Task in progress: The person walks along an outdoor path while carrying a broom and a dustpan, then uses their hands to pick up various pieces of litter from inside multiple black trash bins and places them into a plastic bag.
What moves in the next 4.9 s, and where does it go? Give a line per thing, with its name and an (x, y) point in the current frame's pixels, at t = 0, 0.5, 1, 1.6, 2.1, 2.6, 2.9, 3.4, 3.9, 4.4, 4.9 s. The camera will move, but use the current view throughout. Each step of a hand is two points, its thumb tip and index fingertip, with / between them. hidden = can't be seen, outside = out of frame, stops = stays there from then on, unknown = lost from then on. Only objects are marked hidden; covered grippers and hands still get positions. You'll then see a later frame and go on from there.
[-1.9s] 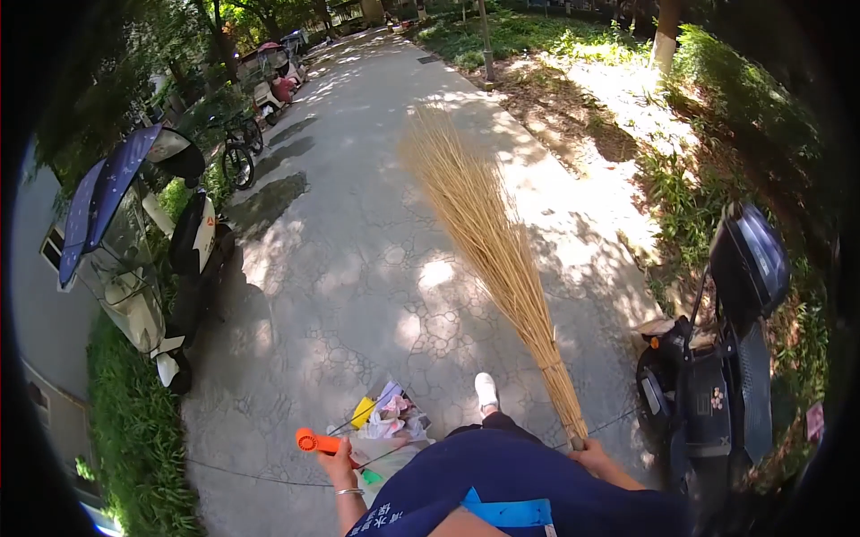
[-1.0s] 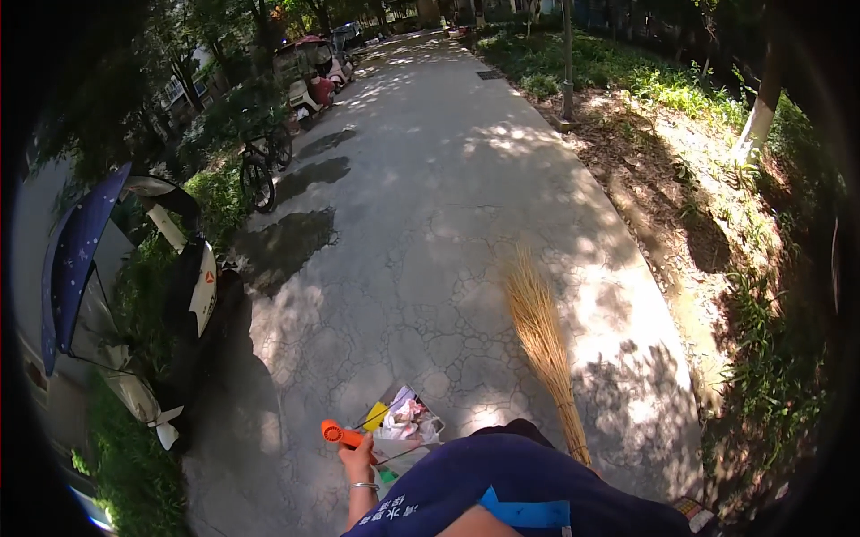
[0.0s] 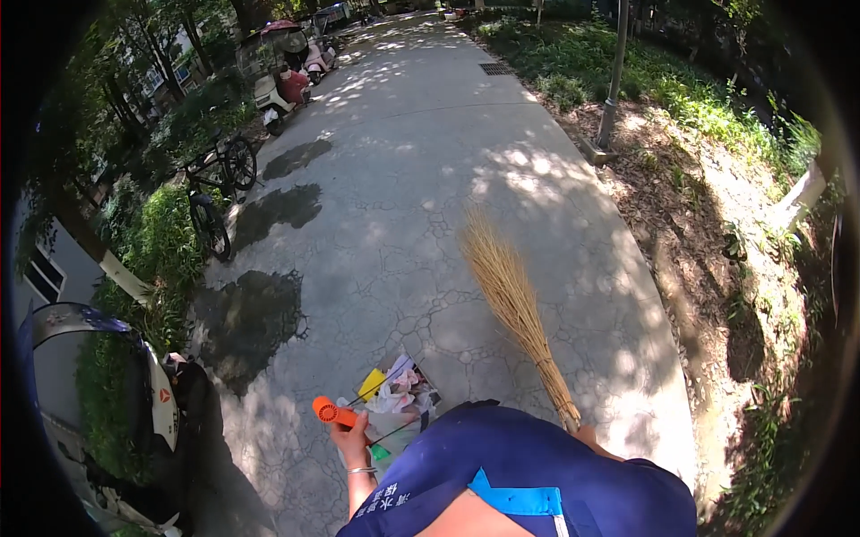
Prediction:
straw broom: (529, 338) (495, 254) (461, 158) (439, 126) (422, 88) (414, 75) (417, 70) (412, 58) (414, 56) (412, 45) (410, 46)
orange-handled dustpan with plastic bag: (390, 403) (374, 238) (373, 160) (372, 110) (367, 88) (369, 73) (372, 64) (375, 56) (378, 47) (380, 41) (380, 38)
left hand: (365, 415)/(350, 411) (348, 247)/(337, 248) (356, 163)/(348, 165) (357, 113)/(352, 114) (356, 89)/(351, 90) (360, 72)/(356, 72) (363, 63)/(359, 64) (368, 55)/(365, 56) (371, 47)/(369, 47) (375, 41)/(372, 41) (375, 38)/(373, 38)
right hand: (568, 438)/(573, 434) (539, 325)/(547, 329) (490, 194)/(495, 195) (460, 143)/(465, 147) (436, 98)/(439, 100) (423, 82)/(424, 83) (423, 76)/(427, 78) (419, 62)/(421, 64) (419, 58)/(422, 59) (418, 48)/(419, 49) (414, 47)/(416, 48)

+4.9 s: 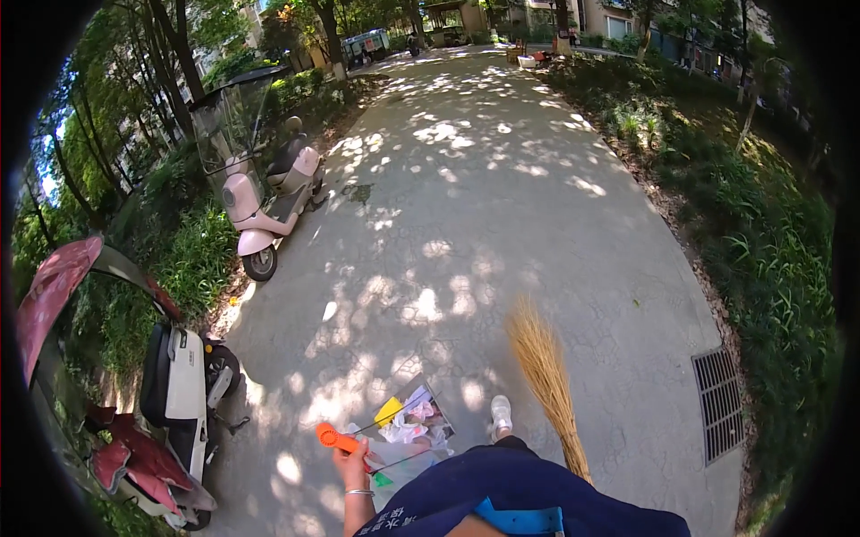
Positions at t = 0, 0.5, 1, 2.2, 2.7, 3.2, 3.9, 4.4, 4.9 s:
straw broom: (554, 396) (515, 258) (477, 212) (455, 131) (441, 103) (413, 87) (394, 89) (370, 82) (379, 84)
orange-handled dustpan with plastic bag: (404, 430) (387, 283) (382, 204) (401, 113) (401, 97) (396, 95) (378, 93) (364, 91) (358, 88)
left hand: (365, 440)/(353, 437) (366, 292)/(357, 292) (366, 207)/(359, 208) (391, 112)/(387, 113) (393, 97)/(389, 98) (389, 94)/(385, 96) (374, 93)/(371, 94) (360, 91)/(358, 92) (353, 87)/(350, 88)
right hand: (580, 503)/(587, 504) (546, 323)/(551, 323) (500, 251)/(508, 256) (467, 141)/(472, 144) (455, 109)/(457, 111) (429, 89)/(430, 90) (404, 86)/(402, 87) (382, 83)/(382, 84) (385, 86)/(386, 86)

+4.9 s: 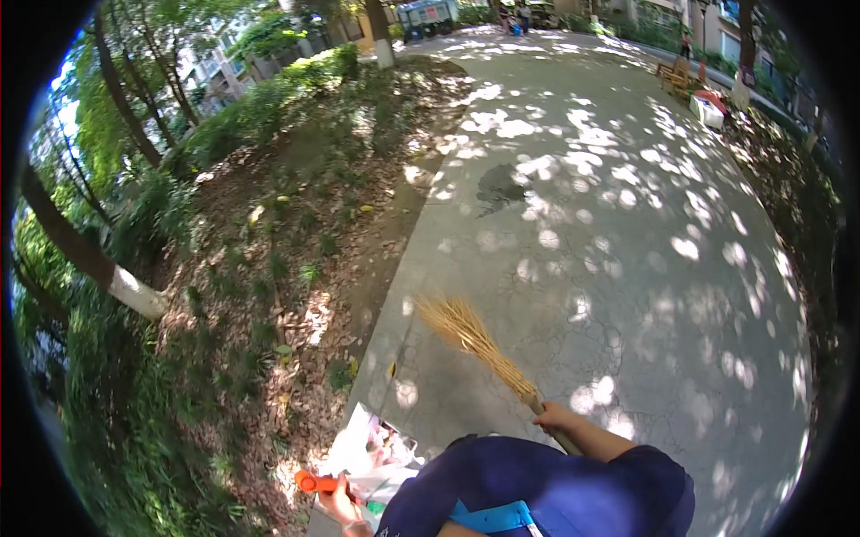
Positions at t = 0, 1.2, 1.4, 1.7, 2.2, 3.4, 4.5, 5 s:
straw broom: (494, 360) (506, 154) (495, 134) (487, 119) (486, 104) (493, 72) (500, 52) (494, 44)
orange-handled dustpan with plastic bag: (374, 456) (420, 161) (428, 143) (432, 129) (435, 105) (454, 67) (475, 47) (476, 45)
left hand: (339, 476)/(326, 474) (396, 160)/(389, 160) (404, 141)/(399, 140) (415, 128)/(410, 129) (421, 104)/(418, 104) (446, 65)/(443, 65) (469, 46)/(467, 47) (471, 44)/(469, 45)
right hand: (531, 423)/(535, 418) (517, 185)/(520, 186) (507, 155)/(509, 156) (492, 136)/(495, 138) (490, 114)/(492, 116) (495, 75)/(498, 77) (506, 54)/(508, 56) (501, 46)/(502, 47)

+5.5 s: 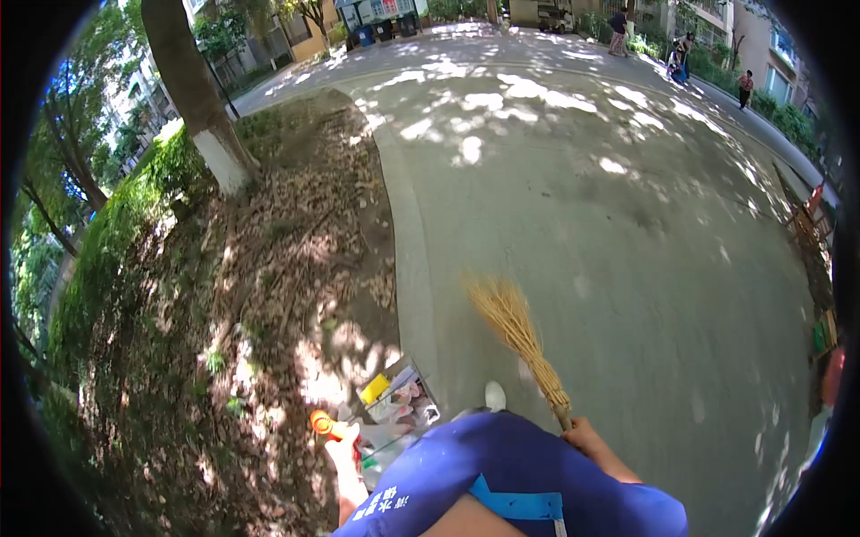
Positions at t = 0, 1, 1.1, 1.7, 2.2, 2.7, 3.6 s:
straw broom: (529, 352) (466, 151) (465, 142) (455, 110) (450, 93) (440, 67) (434, 50)
orange-handled dustpan with plastic bag: (392, 409) (385, 176) (387, 161) hidden hidden hidden hidden
left hand: (354, 428)/(344, 425) (369, 178)/(362, 182) (373, 165)/(365, 168) unknown
right hand: (562, 435)/(564, 432) (494, 178)/(496, 178) (490, 166)/(492, 167) (462, 119)/(464, 120) (452, 100)/(454, 101) (441, 71)/(443, 73) (433, 52)/(434, 53)

